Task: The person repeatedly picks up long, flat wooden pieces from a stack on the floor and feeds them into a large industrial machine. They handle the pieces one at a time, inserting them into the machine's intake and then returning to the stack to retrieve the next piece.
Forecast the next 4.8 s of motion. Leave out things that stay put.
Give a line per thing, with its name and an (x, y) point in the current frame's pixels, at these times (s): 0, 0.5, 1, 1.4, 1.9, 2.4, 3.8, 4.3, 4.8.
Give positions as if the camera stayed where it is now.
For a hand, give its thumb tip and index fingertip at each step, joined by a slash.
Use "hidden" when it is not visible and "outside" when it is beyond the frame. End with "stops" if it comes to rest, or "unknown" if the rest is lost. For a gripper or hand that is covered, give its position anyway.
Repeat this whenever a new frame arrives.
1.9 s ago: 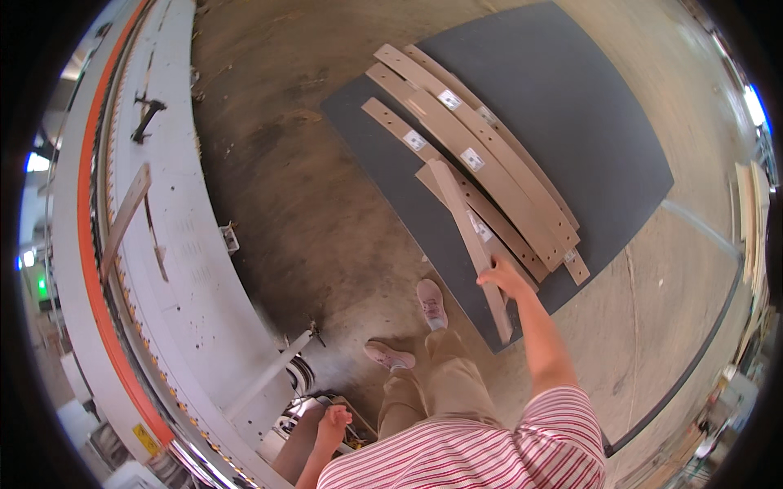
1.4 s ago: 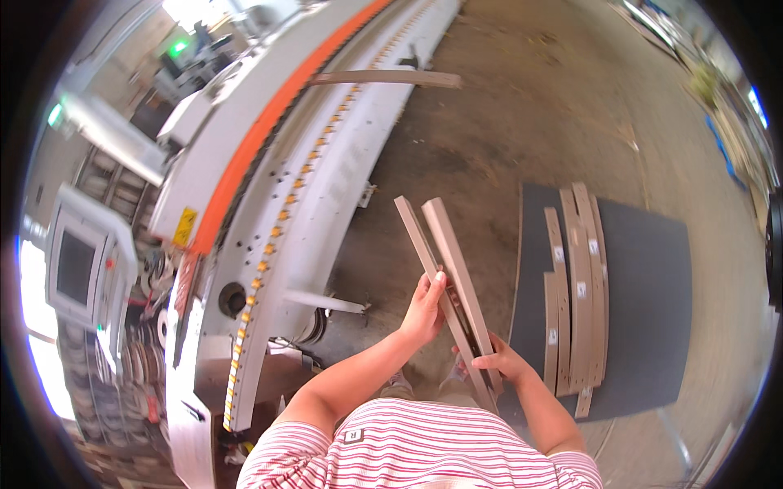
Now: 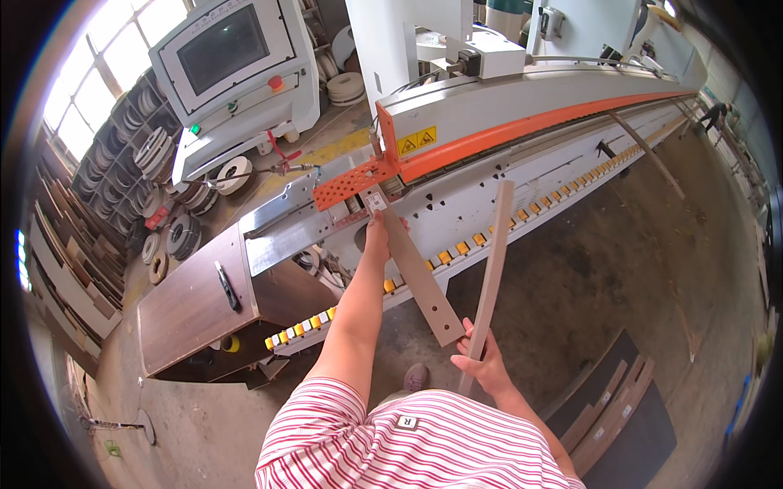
short wooden plank with drilled holes: (416, 271) (430, 266) (658, 132) stops
short wooden plank with label: (492, 281) (514, 274) (501, 259) (419, 268) (397, 244) (408, 243) (600, 173) stops
long wooden plank with holes and label: (571, 432) (571, 432) (571, 432) (571, 432) (571, 432) (571, 432) (571, 432) (571, 432) (575, 401)
narrow wooden plank with label: (552, 452) (552, 452) (552, 452) (552, 452) (552, 452) (552, 452) (552, 452) (565, 432) (555, 423)
left hand: (376, 211)/(394, 214) (390, 203)/(409, 209) (449, 214)/(456, 215) (410, 249)/(416, 249) (381, 215)/(394, 220) (383, 209)/(402, 215) (431, 373)/(437, 359) (451, 386)/(450, 383) (459, 392)/(452, 389)
right hand: (456, 361)/(468, 330) (475, 348)/(486, 320) (499, 331)/(530, 313) (461, 344)/(483, 315) (480, 366)/(488, 358) (488, 372)/(493, 367) (529, 452)/(538, 454) (555, 440)/(566, 441) (539, 436)/(547, 436)

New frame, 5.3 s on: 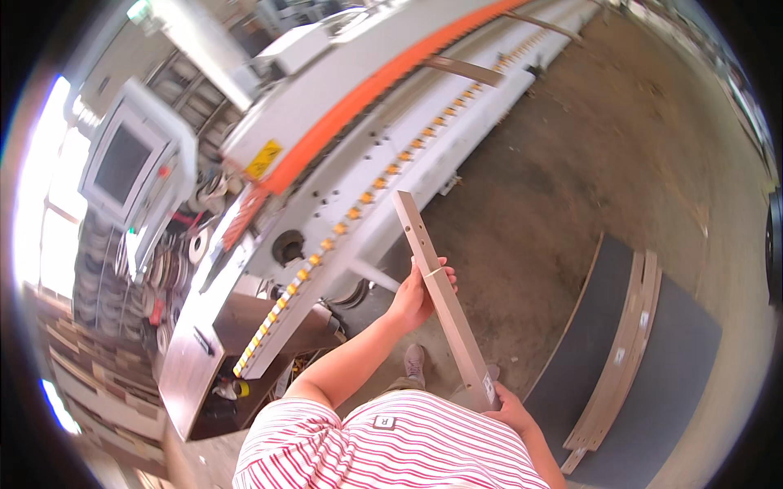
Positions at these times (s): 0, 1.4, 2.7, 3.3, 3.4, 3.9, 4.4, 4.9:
long wooden plank with holes and label: (438, 284) (329, 270) (565, 33) stops
narrow wooden plank with label: (462, 340) (360, 307) (341, 288) (314, 267) (313, 266) (331, 251) (494, 37) (494, 37)
left hand: (415, 260)/(442, 264) (281, 226)/(297, 225) (317, 254)/(318, 255) (281, 231)/(294, 231) (281, 230)/(295, 231) (290, 215)/(305, 218) (322, 200)/(318, 196) (383, 350)/(391, 333)
right hand: (479, 415)/(484, 383) (403, 369)/(420, 343) (392, 348)/(396, 342) (358, 303)/(366, 310) (357, 304)/(365, 312) (375, 286)/(380, 294) (461, 305)/(473, 304) (540, 401)/(551, 403)

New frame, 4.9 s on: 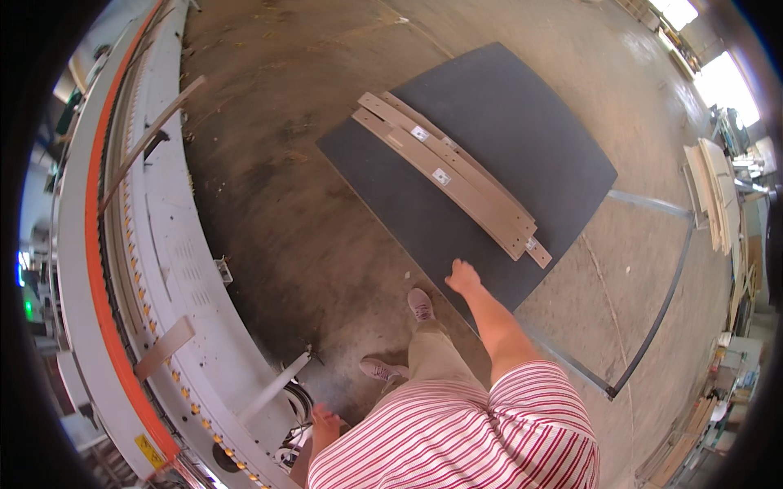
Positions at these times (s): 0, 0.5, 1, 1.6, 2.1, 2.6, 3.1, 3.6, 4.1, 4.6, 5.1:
long wooden plank with end label: hidden hidden hidden (390, 263) (306, 335) (263, 431) (257, 443) (253, 446) (247, 437) (223, 378) (139, 156)
wide wooden plank with label: (460, 192) (460, 192) (450, 194) (398, 250) (327, 328) (276, 410) (266, 433) (258, 437) (250, 423) (232, 389) (251, 440)
left hand: (332, 418)/(319, 405) (349, 408)/(348, 406) (348, 394)/(344, 395) (372, 297)/(369, 288) (347, 357)/(330, 334) (235, 444)/(231, 423) (217, 454)/(218, 436) (211, 456)/(216, 441) (208, 450)/(216, 435) (186, 424)/(188, 404) (229, 453)/(231, 444)
right hand: (445, 280)/(455, 268) (468, 223)/(478, 203) (459, 220)/(469, 198) (448, 315)/(437, 289) (417, 351)/(396, 318) (371, 407)/(339, 371) (351, 429)/(318, 394) (337, 437)/(307, 406) (325, 425)/(295, 395) (287, 382)/(249, 358) (293, 427)/(273, 400)

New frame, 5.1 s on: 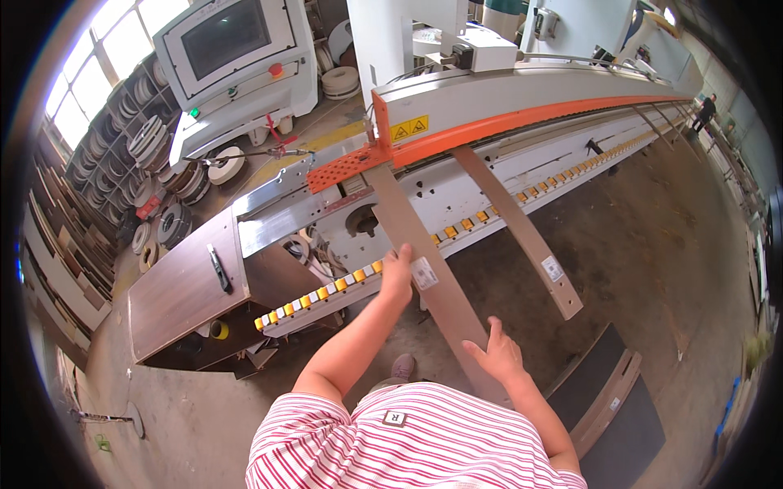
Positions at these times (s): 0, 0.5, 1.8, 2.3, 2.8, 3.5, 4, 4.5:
wide wooden plank with label: (433, 284) (415, 273) (441, 263) (650, 142) stops
long narrow wooden plank with end label: (585, 421) (585, 421) (585, 421) (585, 421) (585, 421) (585, 421) (581, 415) (574, 402)
notched wooden plank: (573, 438) (573, 438) (573, 438) (573, 438) (573, 438) (573, 438) (571, 431) (572, 412)
left hand: (407, 244)/(413, 247) (378, 216)/(383, 222) (392, 194)/(398, 209) (427, 219)/(426, 209) (401, 372)/(407, 365) (460, 383)/(454, 380) stops
right hand: (468, 345)/(492, 327) (459, 316)/(469, 327) (475, 285)/(483, 300) (557, 347)/(565, 346) (519, 455)/(526, 460) (517, 467)/(523, 484) (515, 466)/(524, 476) (531, 441)/(541, 443)

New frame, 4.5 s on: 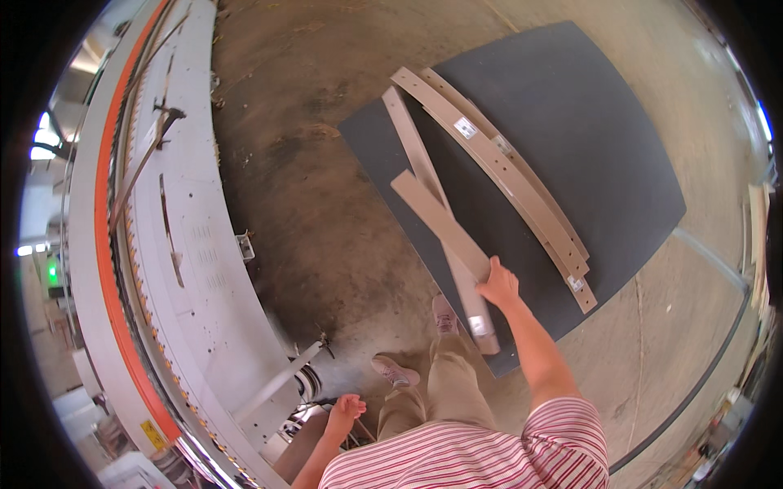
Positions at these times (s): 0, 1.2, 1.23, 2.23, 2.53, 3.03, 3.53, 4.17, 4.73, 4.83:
long narrow wooden plank with end label: (440, 210) (318, 306) (297, 318) (248, 419) (245, 423) (237, 414) (155, 63) stops
notched wooden plank: (448, 229) (370, 361) (355, 373) (293, 424) (280, 435) (280, 417) (246, 367) (246, 448) (222, 453) (220, 452)
left hand: (355, 398)/(358, 398) (283, 378)/(298, 367) (264, 369)/(282, 353) (208, 433)/(208, 422) (205, 432)/(207, 421) (201, 425)/(203, 416) (185, 402)/(192, 393) (217, 441)/(221, 435) (209, 425)/(217, 417) (208, 423)/(217, 414)
right hand: (484, 284)/(495, 264) (452, 401)/(455, 370) (452, 417)/(452, 385) (356, 463)/(339, 438) (338, 469)/(318, 447) (326, 457)/(307, 434) (276, 422)/(247, 402) (291, 451)/(302, 442) (252, 439)/(267, 433) (249, 440)/(265, 435)

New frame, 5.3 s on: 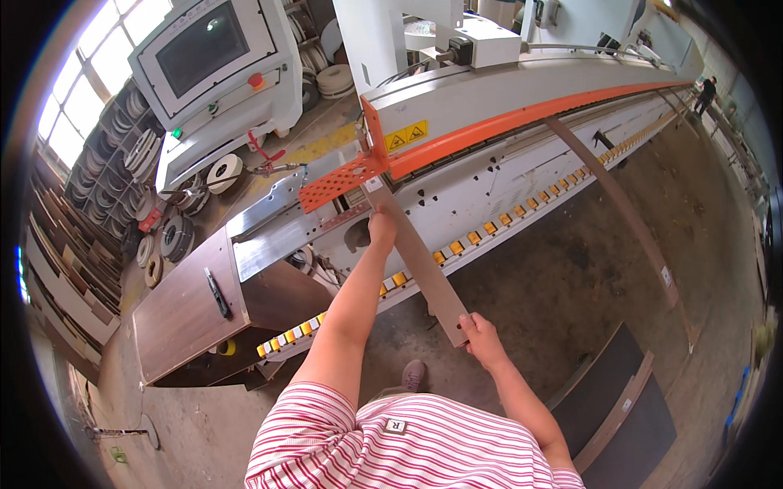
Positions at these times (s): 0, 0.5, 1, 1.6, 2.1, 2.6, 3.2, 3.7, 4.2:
notched wooden plank: (418, 260) (637, 154) stops
medium wooden plank with center label: hidden hidden hidden hidden (595, 419) (545, 363) (437, 300) (427, 285) (410, 271)
very long wooden plank with label: (618, 419) (618, 419) (618, 419) (638, 440) (667, 433) (643, 380) (569, 338) (574, 341) (576, 342)
left hand: (380, 203)/(384, 216) (425, 193)/(423, 191) (419, 377)/(425, 367) (460, 392)/(452, 389) (538, 400)/(527, 403) (551, 324)/(562, 331) (440, 254)/(419, 253) (386, 227)/(407, 228) (366, 214)/(389, 215)
right hand: (463, 316)/(461, 330) (537, 319)/(537, 324) (521, 453)/(526, 458) (573, 451)/(585, 454) (570, 458)/(569, 448) (523, 462)/(535, 439) (522, 449)/(534, 439) (529, 448)/(543, 437) (524, 452)/(539, 445)

